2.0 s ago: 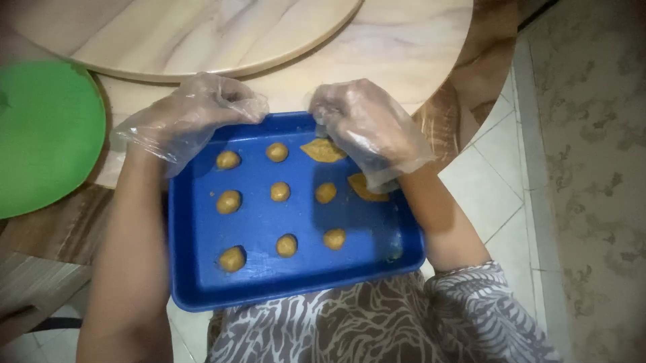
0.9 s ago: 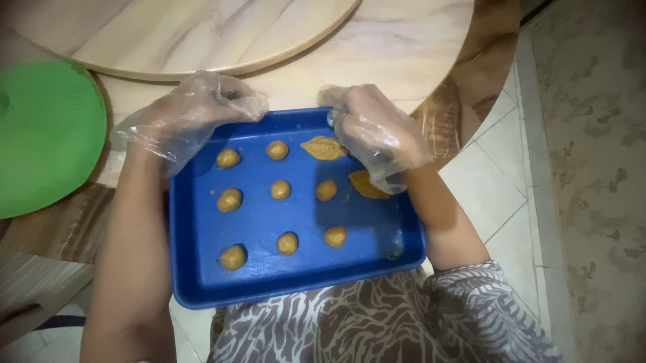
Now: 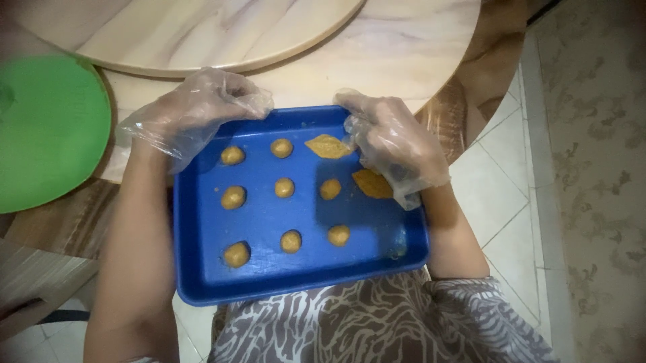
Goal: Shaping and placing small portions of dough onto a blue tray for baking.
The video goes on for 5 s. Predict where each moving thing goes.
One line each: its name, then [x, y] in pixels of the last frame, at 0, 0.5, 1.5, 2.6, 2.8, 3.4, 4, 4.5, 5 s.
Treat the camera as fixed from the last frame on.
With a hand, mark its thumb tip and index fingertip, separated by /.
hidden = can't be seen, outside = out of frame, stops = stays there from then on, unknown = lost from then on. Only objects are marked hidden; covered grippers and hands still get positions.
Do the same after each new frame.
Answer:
right hand: [353, 118]/[328, 95] [343, 135]/[332, 97] [345, 143]/[321, 113] [353, 150]/[322, 117] [371, 151]/[325, 127] [340, 155]/[318, 116] [327, 155]/[309, 116] [344, 134]/[318, 114] [360, 140]/[324, 117]

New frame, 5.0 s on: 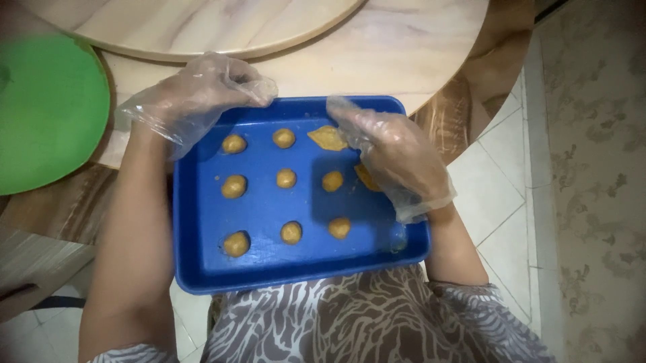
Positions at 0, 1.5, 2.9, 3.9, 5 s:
right hand: [364, 131]/[328, 106] [355, 138]/[333, 106] [348, 96]/[342, 136] [357, 128]/[328, 109] [410, 215]/[327, 122]

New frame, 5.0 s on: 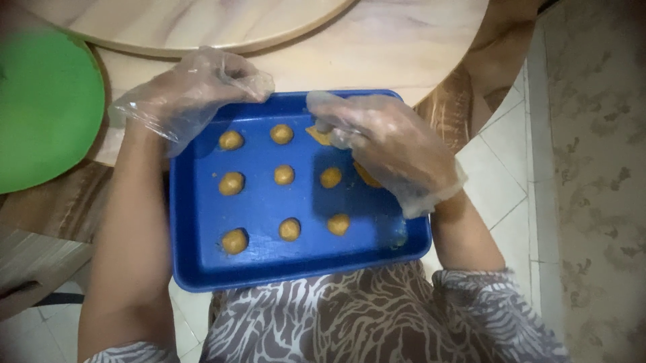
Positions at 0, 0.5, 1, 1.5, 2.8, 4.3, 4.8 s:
right hand: [410, 213]/[324, 118] [313, 130]/[306, 133] [337, 124]/[318, 130] [337, 124]/[314, 135] [329, 123]/[324, 127] [364, 116]/[347, 117] [354, 132]/[352, 136]

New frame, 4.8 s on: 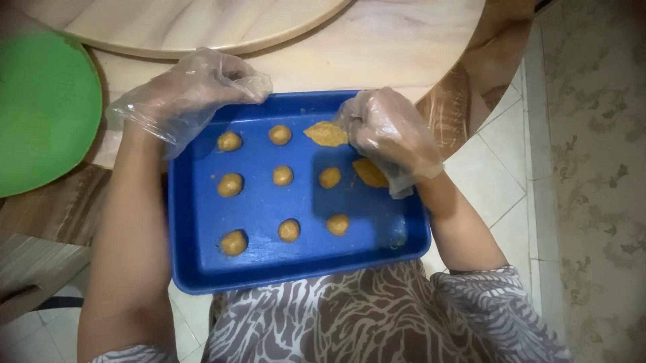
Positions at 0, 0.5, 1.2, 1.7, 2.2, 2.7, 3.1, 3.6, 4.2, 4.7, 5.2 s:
right hand: [354, 131]/[352, 135] [359, 119]/[336, 125] [386, 131]/[362, 115] [361, 119]/[344, 134] [363, 121]/[340, 138] [368, 120]/[344, 133] [363, 115]/[353, 128] [367, 120]/[344, 137] [371, 126]/[342, 139] [368, 118]/[337, 131] [361, 116]/[328, 121]

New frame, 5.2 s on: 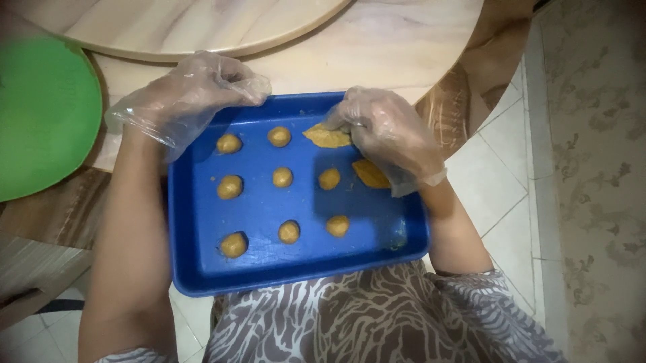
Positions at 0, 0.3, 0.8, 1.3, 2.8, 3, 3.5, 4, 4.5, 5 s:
left hand: [264, 102]/[266, 92] [263, 101]/[267, 93] [262, 100]/[264, 92] [264, 100]/[267, 93] [257, 106]/[250, 89] [259, 103]/[253, 94] stops
right hand: [359, 118]/[326, 123] [347, 115]/[323, 123] [350, 116]/[321, 125] [357, 112]/[332, 116] [322, 183]/[326, 199] [312, 173]/[326, 198] [351, 193]/[316, 175] [344, 197]/[317, 184] [347, 191]/[319, 176] [321, 193]/[300, 160]

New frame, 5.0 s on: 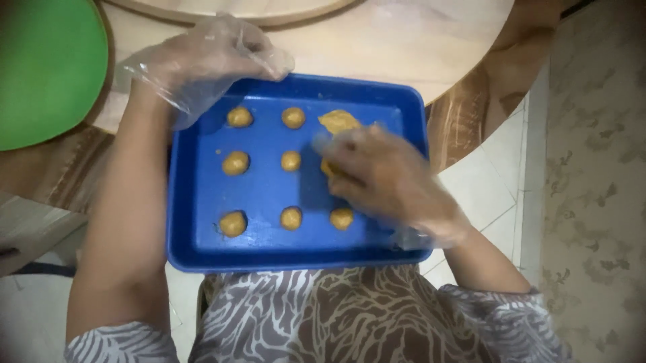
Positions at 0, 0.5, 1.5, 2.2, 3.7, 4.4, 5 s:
right hand: [334, 178]/[315, 141] [325, 166]/[345, 177] [361, 150]/[328, 161] [333, 171]/[343, 169] [313, 150]/[327, 171] [358, 161]/[338, 162] [354, 150]/[333, 144]

